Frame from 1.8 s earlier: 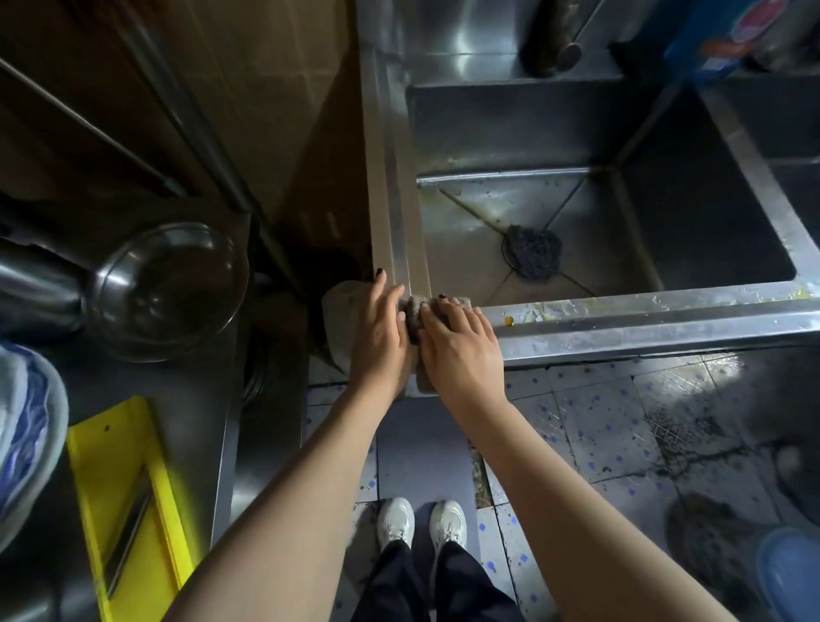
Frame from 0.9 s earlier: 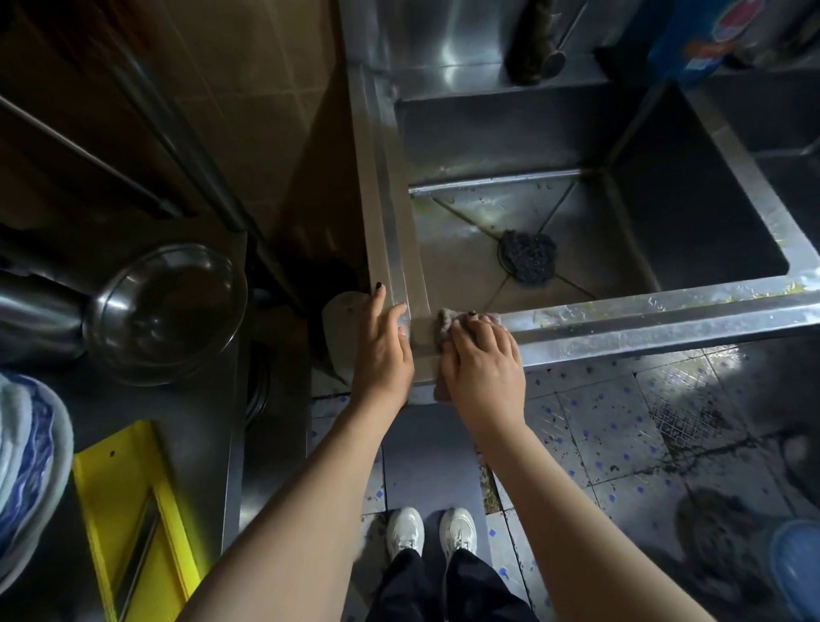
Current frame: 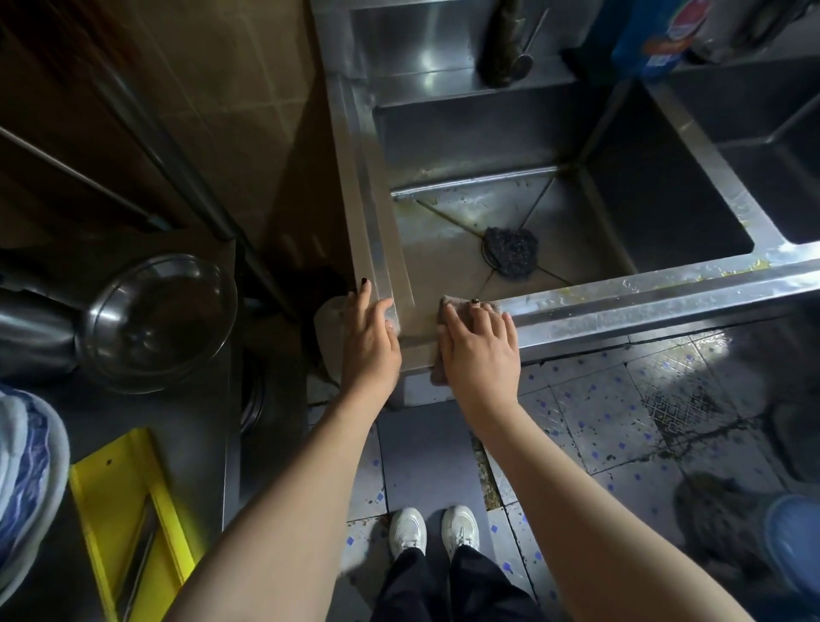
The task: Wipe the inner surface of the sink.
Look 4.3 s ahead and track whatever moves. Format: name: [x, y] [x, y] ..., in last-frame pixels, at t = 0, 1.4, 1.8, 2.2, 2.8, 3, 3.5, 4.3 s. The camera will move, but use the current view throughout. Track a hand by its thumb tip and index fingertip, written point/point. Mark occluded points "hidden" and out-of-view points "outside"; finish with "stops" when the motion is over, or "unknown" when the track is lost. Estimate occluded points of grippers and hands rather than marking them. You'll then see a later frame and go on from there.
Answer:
gray cleaning cloth: [451, 328] [586, 301] [573, 307] [611, 293] [582, 302] [615, 294] [565, 306] [575, 305]
left hand: [381, 320]/[386, 300] [515, 308]/[513, 289] [510, 311]/[513, 290] [509, 312]/[509, 292] [506, 312]/[508, 293] [507, 313]/[507, 293] [507, 314]/[507, 297] [512, 309]/[510, 292]
right hand: [448, 325]/[455, 304] [588, 302]/[596, 304] [574, 307]/[585, 297] [611, 276]/[612, 286] [582, 292]/[595, 276] [617, 280]/[631, 266] [571, 296]/[585, 282] [581, 292]/[593, 280]

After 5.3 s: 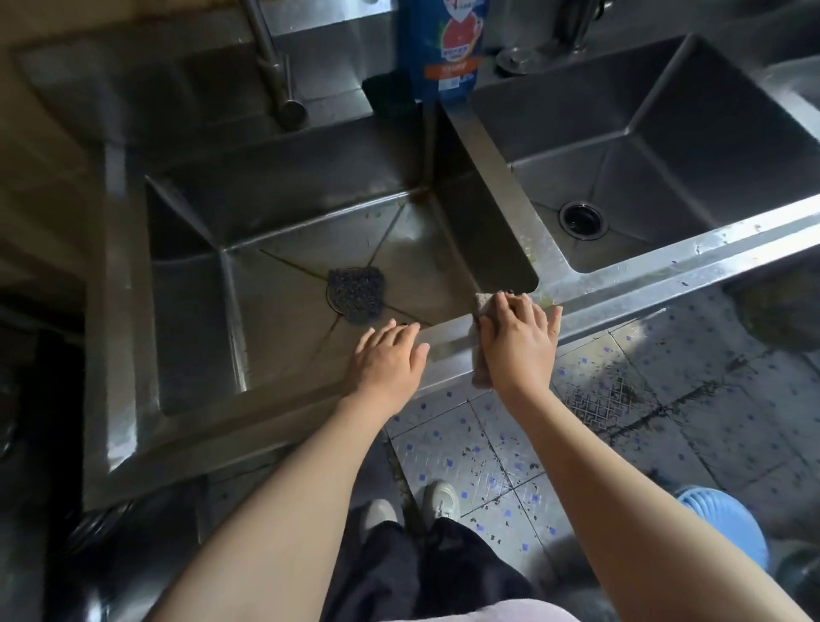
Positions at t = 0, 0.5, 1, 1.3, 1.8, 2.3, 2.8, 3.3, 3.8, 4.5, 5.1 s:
gray cleaning cloth: [487, 326] [445, 341] [521, 316] [464, 340] [501, 323] [481, 335] [534, 313] [560, 305] [556, 306] [558, 305] [525, 247]
left hand: [420, 339]/[415, 318] [420, 340]/[414, 322] [420, 340]/[416, 327] [420, 339]/[416, 329] [415, 338]/[414, 331] [417, 339]/[411, 335] [441, 320]/[432, 305] [508, 302]/[493, 288] [504, 298]/[492, 286] [504, 292]/[485, 286] [503, 285]/[488, 298]
right hand: [489, 313]/[501, 294] [445, 333]/[460, 313] [525, 302]/[537, 288] [466, 326]/[482, 308] [510, 307]/[522, 290] [488, 319]/[497, 304] [540, 295]/[540, 280] [568, 298]/[568, 296] [559, 295]/[561, 282] [556, 296]/[557, 285] [522, 236]/[518, 221]

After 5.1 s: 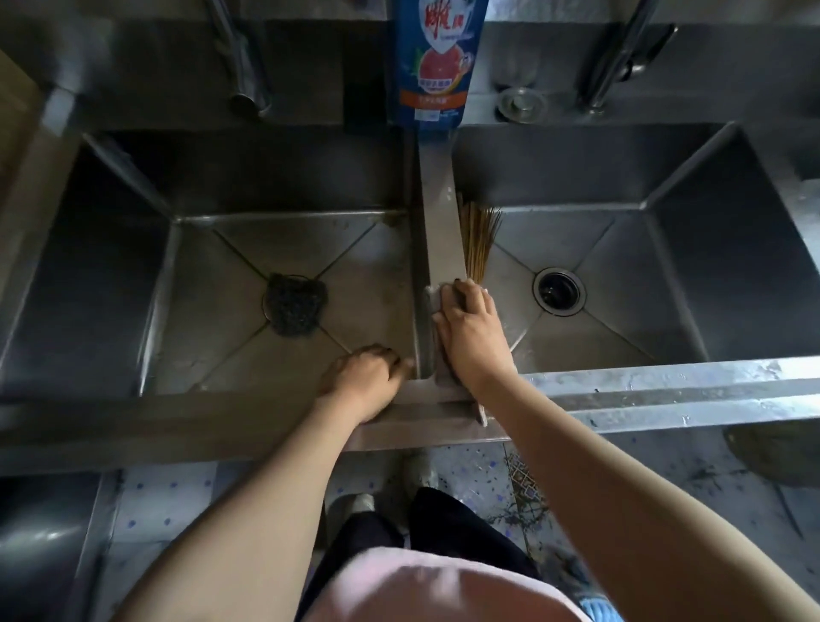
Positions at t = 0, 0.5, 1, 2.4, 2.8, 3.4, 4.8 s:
gray cleaning cloth: [443, 323] [448, 349] [439, 299] [449, 335] [445, 265] [428, 214] [428, 160]
left hand: [407, 357]/[396, 362] [409, 356]/[394, 368] [407, 355]/[395, 364] [408, 354]/[394, 363] [439, 314]/[426, 303] [444, 281]/[433, 260] [441, 291]/[428, 277]
right hand: [439, 312]/[447, 291] [444, 343]/[449, 318] [436, 296]/[445, 272] [446, 322]/[454, 299] [446, 259]/[448, 241] [428, 214]/[429, 191] [426, 159]/[430, 140]

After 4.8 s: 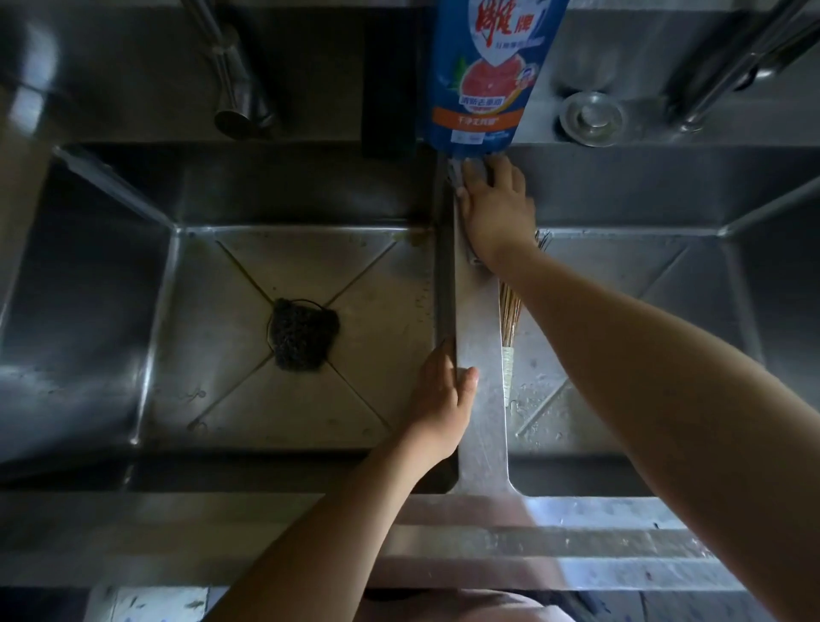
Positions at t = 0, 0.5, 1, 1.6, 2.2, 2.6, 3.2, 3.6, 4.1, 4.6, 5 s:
gray cleaning cloth: [464, 190] [470, 264] [467, 204] [474, 346] [368, 354] [221, 308] [283, 202] [309, 123] stops
left hand: [469, 365]/[454, 339] [472, 361]/[465, 329] [464, 360]/[461, 347] [447, 374]/[426, 349] [286, 338]/[295, 320] [120, 246]/[148, 235] [210, 142]/[204, 120] [252, 127]/[232, 88] [244, 130]/[234, 95] [258, 145]/[237, 98] [259, 147]/[236, 95]
right hand: [462, 191]/[468, 164] [466, 272]/[471, 239] [461, 211]/[469, 180] [476, 357]/[475, 319] [365, 349]/[380, 309] [214, 274]/[241, 240] [287, 170]/[306, 149] [293, 134]/[303, 117] [282, 132]/[292, 117] [295, 133]/[302, 125] [294, 113]/[304, 102]

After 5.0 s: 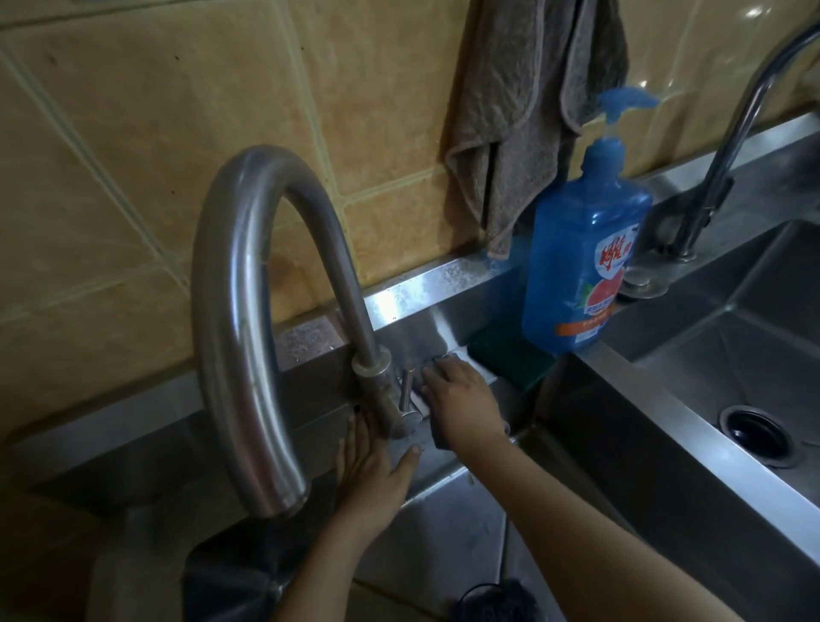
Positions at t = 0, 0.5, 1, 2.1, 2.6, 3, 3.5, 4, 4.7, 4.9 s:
gray cleaning cloth: [436, 395] [434, 404] [439, 392] [407, 472] [415, 503] [421, 530] [430, 566] outside outside outside
left hand: [410, 435]/[361, 399] [413, 436]/[362, 399] [415, 442]/[363, 399] [383, 480]/[364, 423] [384, 505]/[371, 448] [373, 529]/[357, 470] [332, 587]/[313, 545] outside outside outside
right hand: [423, 388]/[422, 374] [430, 406]/[430, 394] [431, 386]/[432, 365] [420, 435]/[421, 407] unknown

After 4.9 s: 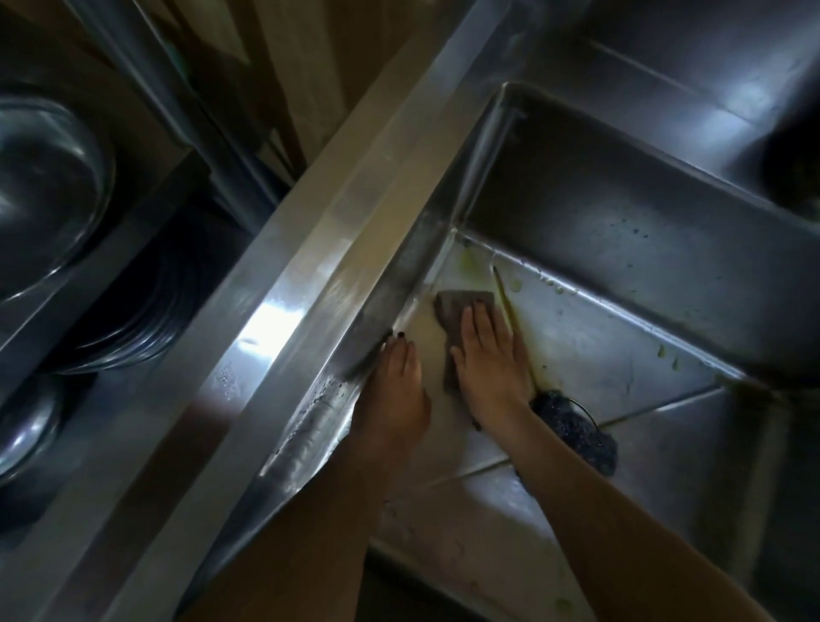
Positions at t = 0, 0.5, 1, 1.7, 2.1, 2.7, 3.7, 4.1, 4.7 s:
gray cleaning cloth: [461, 333] [458, 334] [460, 313] [464, 344] [477, 337] [495, 326] [487, 298] [473, 316] [463, 295]
left hand: [413, 380]/[406, 327] [422, 399]/[426, 369] [424, 358]/[427, 323] [425, 353]/[431, 323] unknown
right hand: [455, 340]/[471, 301] [471, 365]/[464, 314] [445, 305]/[440, 284] [464, 351]/[468, 319] unknown

